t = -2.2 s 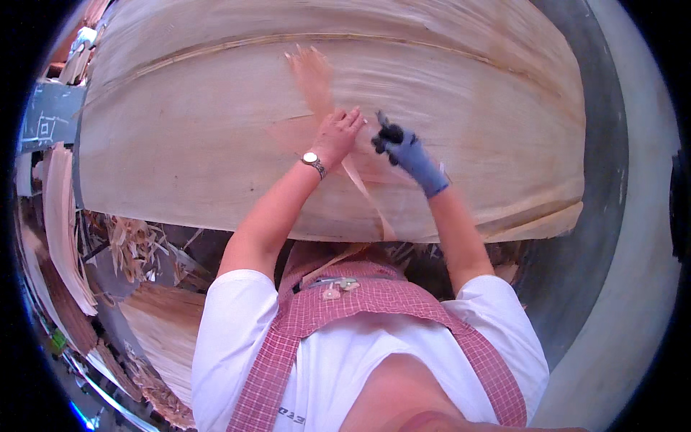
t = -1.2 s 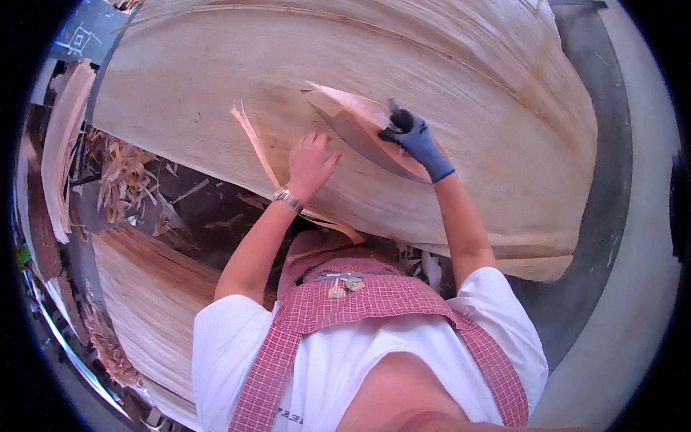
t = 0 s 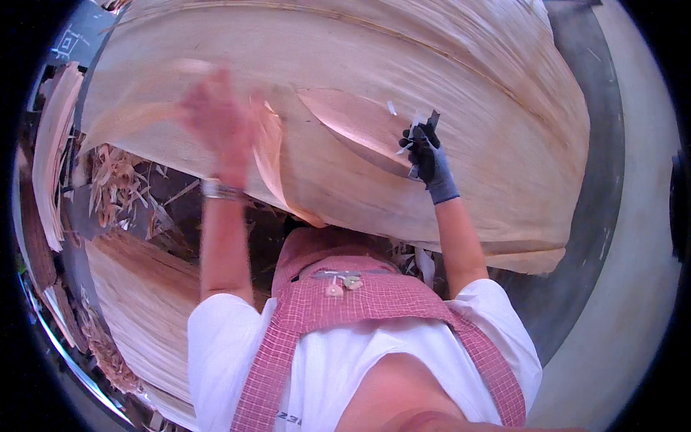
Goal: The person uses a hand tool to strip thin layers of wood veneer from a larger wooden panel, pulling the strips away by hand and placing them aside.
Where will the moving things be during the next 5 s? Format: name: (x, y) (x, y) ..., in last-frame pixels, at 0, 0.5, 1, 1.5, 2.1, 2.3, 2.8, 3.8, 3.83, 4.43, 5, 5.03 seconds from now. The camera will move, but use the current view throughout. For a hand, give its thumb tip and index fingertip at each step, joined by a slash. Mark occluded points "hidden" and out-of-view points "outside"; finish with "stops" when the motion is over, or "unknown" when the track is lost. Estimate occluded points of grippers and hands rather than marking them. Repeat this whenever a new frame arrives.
small knife: (433, 121) (428, 134) (432, 164) (396, 153) (420, 165) (394, 115) (320, 73) (355, 134) (342, 135) (420, 168) (260, 212) (252, 214)
frayed veneer strip: (270, 167) (270, 167) (270, 167) (270, 167) (270, 167) (270, 167) (270, 167) (286, 147) (279, 145) (274, 130) (274, 197) (268, 199)
curled veneer offcut: (167, 103) (254, 94) (264, 86) (308, 109) (309, 101) (278, 82) (229, 76) (229, 76) (229, 76) (229, 76) (244, 135) (233, 149)
oval pink veneer patch: (365, 124) (387, 132) (391, 135) (380, 122) stops
left hand: (248, 90)/(210, 66) (369, 140)/(358, 102) (371, 143)/(358, 99) (368, 172)/(379, 152) (371, 174)/(379, 155) (273, 123)/(263, 105) (293, 107)/(296, 87) (325, 144)/(336, 128) (324, 146)/(335, 130) (319, 148)/(333, 122) (200, 147)/(209, 146) (194, 159)/(202, 160)
right hand: (418, 129)/(414, 127) (415, 142)/(408, 144) (417, 171)/(412, 171) (386, 164)/(382, 167) (415, 170)/(417, 171) (384, 126)/(381, 128) (314, 89)/(322, 88) (342, 141)/(344, 142) (342, 143)/(347, 143) (406, 169)/(424, 175) (244, 200)/(258, 202) (237, 204)/(250, 205)

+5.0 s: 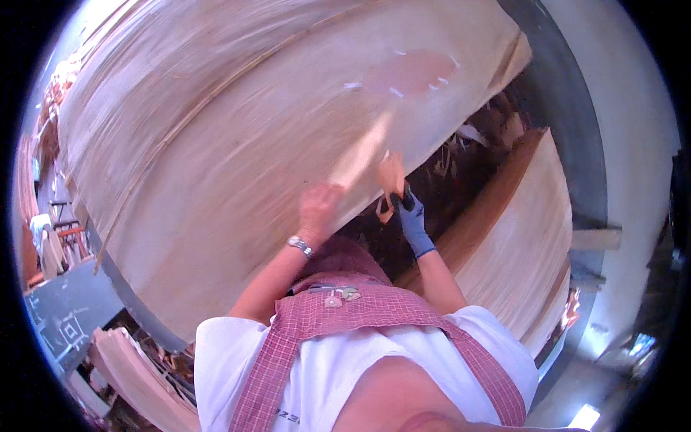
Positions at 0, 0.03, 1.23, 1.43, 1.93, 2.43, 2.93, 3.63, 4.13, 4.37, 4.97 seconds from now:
small knife: (407, 192) (402, 200) (206, 343) (189, 336) (116, 251) (139, 278) (144, 281) (196, 334) (325, 431) outside outside
large patched veneer sheet: (238, 97) (238, 97) (238, 97) (238, 97) (214, 94) (247, 101) (271, 134) (297, 156) (388, 262) (413, 285) (456, 332)
long bamboo stick: (216, 95) (216, 95) (216, 95) (216, 95) (122, 158) (165, 178) (140, 270) hidden hidden hidden hidden
curled veneer offcut: (358, 157) (363, 172) hidden hidden hidden hidden hidden hidden hidden hidden hidden
oval pink veneer patch: (410, 72) (410, 72) (410, 72) (410, 72) (410, 72) (410, 72) (410, 72) hidden hidden hidden (495, 406)
left hand: (332, 205)/(339, 195) (337, 217)/(345, 209) (97, 213)/(89, 200) (106, 198)/(102, 183) (75, 131)/(70, 125) (76, 127)/(79, 126) (208, 256)/(211, 252) (190, 359)/(196, 350) (229, 376)/(230, 370) (240, 347)/(247, 339) (321, 384)/(326, 380)
right hand: (391, 199)/(396, 190) (388, 208)/(392, 200) (203, 341)/(205, 334) (185, 333)/(187, 326) (111, 255)/(121, 255) (133, 271)/(141, 269) (134, 277)/(145, 277) (188, 331)/(195, 321) (317, 429)/(325, 420) outside outside

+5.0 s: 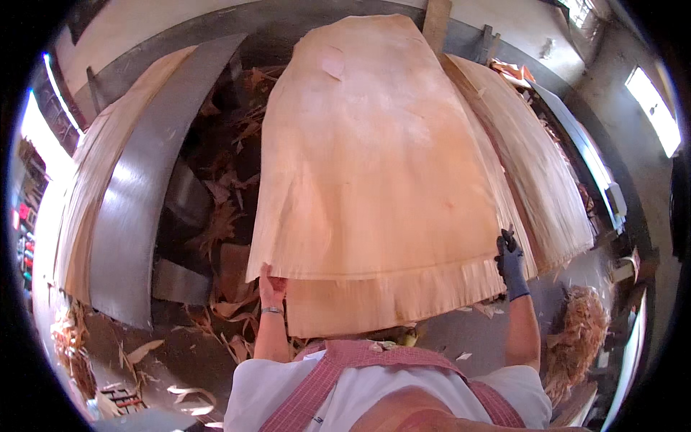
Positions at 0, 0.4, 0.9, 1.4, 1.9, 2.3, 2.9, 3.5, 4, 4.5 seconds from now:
small knife: (511, 237) (530, 240) (511, 241) (502, 271) (501, 278) (498, 286) (499, 291) (495, 295) hidden hidden
large patched veneer sheet: (373, 146) (402, 151) (412, 156) (400, 166) (399, 206) (391, 228) (391, 227) (421, 229) (440, 191) (417, 185)
long bamboo stick: hidden hidden hidden hidden hidden hidden hidden hidden (502, 309) (556, 307)
oval pink veneer patch: (333, 65) (392, 79) (401, 88) (391, 102) hidden hidden hidden hidden hidden hidden
left hand: (264, 263)/(273, 261) (285, 273)/(291, 268) (302, 269)/(301, 269) (319, 303)/(319, 299) (325, 308)/(329, 308) (330, 316)/(331, 321) (325, 327)/(327, 329) (315, 327)/(319, 330) (393, 306)/(381, 291) (395, 303)/(382, 291)
right hand: (500, 238)/(500, 232) (524, 242)/(522, 237) (506, 243)/(505, 239) (497, 271)/(500, 265) (496, 279)/(500, 271) (496, 286)/(498, 276) (493, 291)/(498, 283) (489, 295)/(500, 288) (501, 314)/(503, 318) (544, 359)/(546, 357)

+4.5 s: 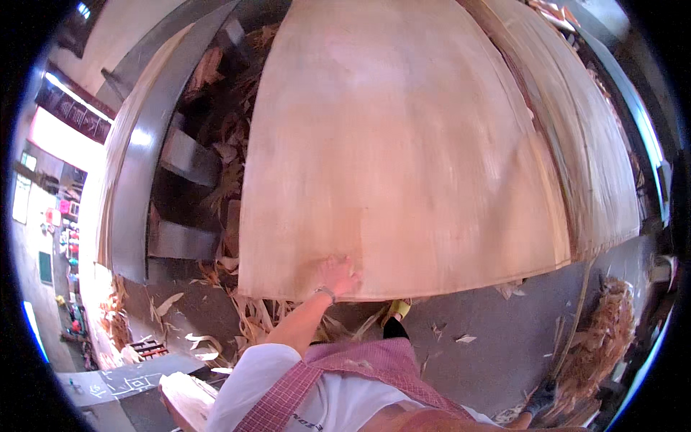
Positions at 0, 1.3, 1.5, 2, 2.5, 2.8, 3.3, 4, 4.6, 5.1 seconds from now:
small knife: hidden (118, 267) (116, 257) (104, 235) (87, 226) (87, 232) (90, 255) (110, 253) (136, 249) (139, 267)
large patched veneer sheet: (383, 130) (273, 113) stops
long bamboo stick: (578, 313) (102, 221) (91, 243) (89, 228) (96, 262) (93, 264) (88, 268) (114, 297) (136, 267) (128, 255)
large veneer sheet with knot holes: hidden (105, 219) (105, 219) (102, 218) (91, 216) (89, 215) (86, 224) (96, 225) (106, 199) (114, 197)
left hand: (357, 274)/(346, 259) (107, 282)/(115, 280) (101, 280)/(104, 283) (96, 267)/(98, 270) (99, 267)/(102, 261) (100, 263)/(104, 263) (90, 265)/(92, 265) (96, 283)/(100, 281) (106, 247)/(106, 250) (114, 252)/(115, 255)
right hand: (545, 378)/(551, 375) (115, 268)/(119, 267) (113, 260)/(119, 255) (103, 240)/(106, 234) (86, 233)/(89, 225) (86, 238)/(89, 231) (89, 256)/(92, 258) (120, 285)/(125, 282) (132, 250)/(141, 251) (136, 267)/(142, 269)

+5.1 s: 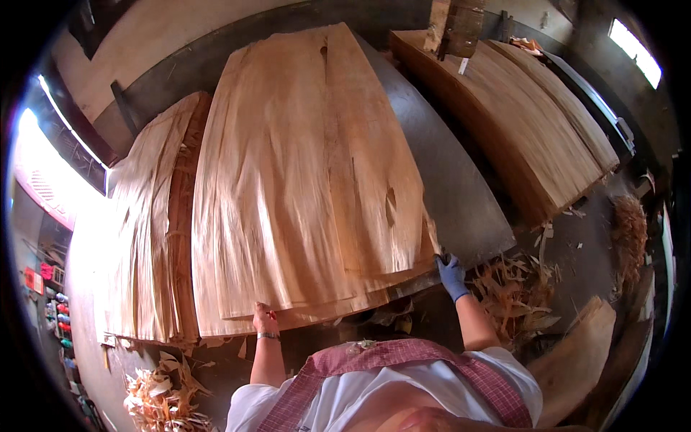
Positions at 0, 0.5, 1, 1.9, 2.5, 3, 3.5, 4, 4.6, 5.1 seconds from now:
small knife: (444, 256) (467, 248) (491, 240) (445, 244) (415, 246) (404, 258) (457, 215) (457, 236) (474, 199) (490, 125)
long bamboo stick: (434, 238) (442, 267) (481, 230) (449, 194) (375, 164) (353, 175) (287, 194) stops
large veneer sheet with knot holes: (313, 167) (320, 163) (327, 171) (349, 174) (338, 169) (331, 178) (355, 176) (359, 170) (365, 184) (365, 184)
white paper tape strip: hidden hidden hidden hidden hidden hidden hidden (485, 52) (485, 52) (480, 70)
left hand: (254, 300)/(261, 306) (258, 297)/(265, 299) (261, 290)/(269, 295) (241, 292)/(250, 297) (218, 286)/(223, 287) (218, 299)/(223, 303) (351, 255)/(336, 238) (410, 236)/(403, 213) (414, 123)/(397, 108) (461, 95)/(451, 102)
right hand: (438, 258)/(446, 258) (446, 287)/(454, 283) (482, 241)/(486, 245) (474, 266)/(480, 265) (402, 256)/(425, 240) (395, 267)/(407, 257) (462, 223)/(467, 211) (468, 243)/(467, 228) (474, 206)/(472, 201) (487, 131)/(486, 123)

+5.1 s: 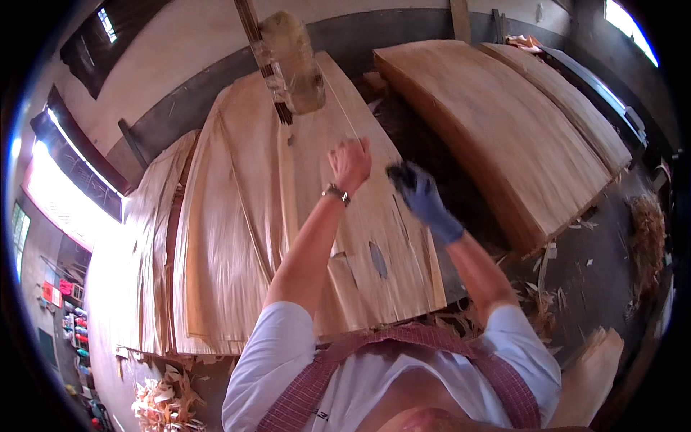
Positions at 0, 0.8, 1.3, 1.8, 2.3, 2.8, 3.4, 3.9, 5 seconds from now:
small knife: (397, 173) (414, 135) (462, 168) (454, 186) (419, 175) (417, 184) (430, 180) (420, 187) (403, 199)
white paper tape strip: (345, 117) (435, 113) (476, 170) (440, 186) (411, 173) (406, 182) (424, 179) (414, 190) (399, 199)
left hand: (365, 140)/(360, 148) (390, 141)/(390, 121) (458, 170)/(458, 174) (426, 187)/(421, 187) (406, 186)/(402, 186) (407, 186)/(404, 180) (407, 193)/(405, 183) (413, 219)/(395, 217) (409, 219)/(402, 209)
right hand: (393, 181)/(393, 171) (410, 146)/(405, 138) (459, 178)/(446, 155) (453, 194)/(449, 194) (419, 180)/(416, 183) (415, 187)/(413, 191) (434, 184)/(429, 182) (424, 193)/(422, 195) (411, 201)/(411, 197)

